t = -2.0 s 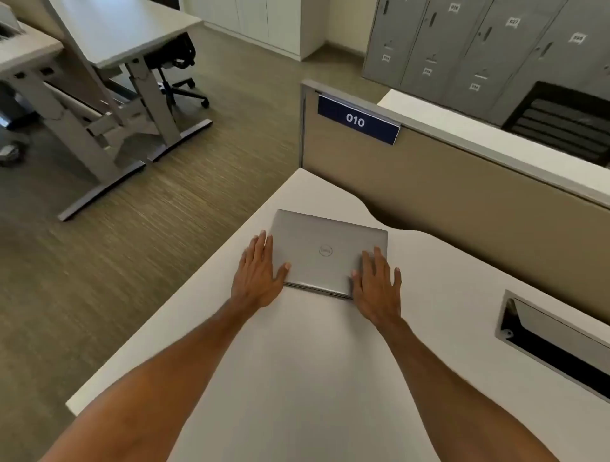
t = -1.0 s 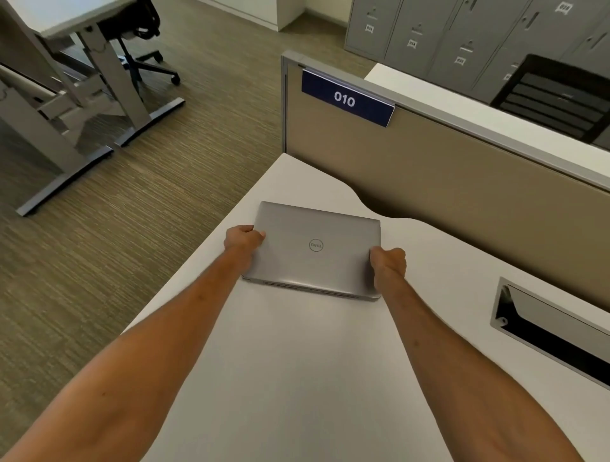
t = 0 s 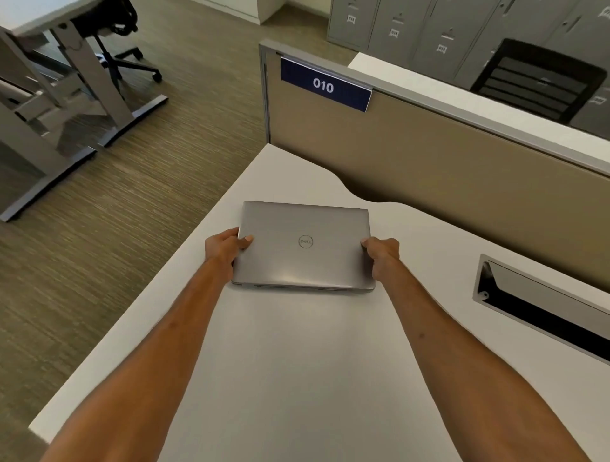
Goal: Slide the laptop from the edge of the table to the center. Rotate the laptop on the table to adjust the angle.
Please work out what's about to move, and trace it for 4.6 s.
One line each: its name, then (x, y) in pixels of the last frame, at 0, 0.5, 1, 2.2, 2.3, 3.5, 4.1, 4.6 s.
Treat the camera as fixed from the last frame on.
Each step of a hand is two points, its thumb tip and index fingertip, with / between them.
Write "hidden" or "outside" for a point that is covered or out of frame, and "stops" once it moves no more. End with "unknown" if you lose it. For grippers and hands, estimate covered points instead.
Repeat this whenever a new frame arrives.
closed silver Dell laptop: (305, 242) (332, 279) (397, 359) outside outside outside outside outside
left hand: (254, 239)/(244, 230) (276, 277)/(266, 264) (339, 357)/(324, 334) outside/(420, 451) outside/(423, 455) outside outside outside
right hand: (362, 242)/(375, 245) (397, 282)/(408, 283) (470, 372)/(481, 370) outside outside outside outside (566, 461)/(564, 453)

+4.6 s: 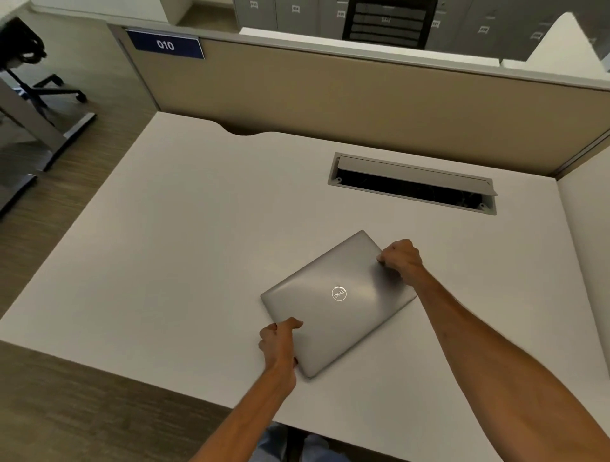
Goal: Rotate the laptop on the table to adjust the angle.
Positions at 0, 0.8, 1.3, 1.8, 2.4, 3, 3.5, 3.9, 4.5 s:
left hand: (301, 324)/(289, 325) (305, 295)/(294, 272) (318, 266)/(325, 263) (314, 272)/(323, 268) (297, 281)/(305, 277) (301, 314)/(306, 299) (310, 332)/(312, 316) (303, 311)/(283, 299) (309, 256)/(307, 250)
right hand: (383, 261)/(387, 259) (387, 277)/(397, 261) (379, 318)/(386, 320) (372, 316)/(374, 319) (378, 299)/(377, 301) (373, 285)/(374, 285) (366, 272)/(367, 271) (365, 277)/(366, 266) (379, 346)/(375, 348)

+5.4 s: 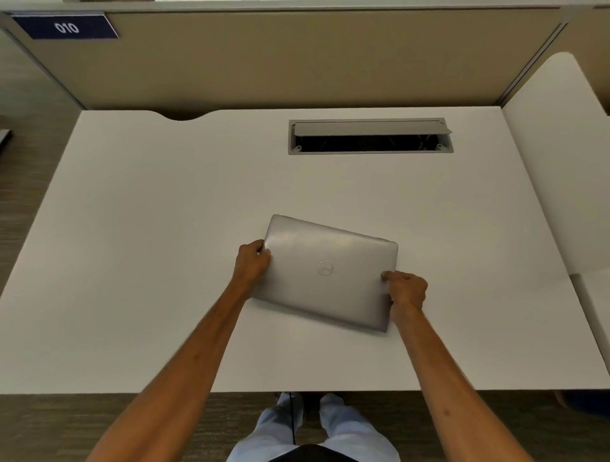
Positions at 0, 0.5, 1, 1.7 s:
left hand: (265, 254)/(269, 258) (262, 275)/(272, 270) stops

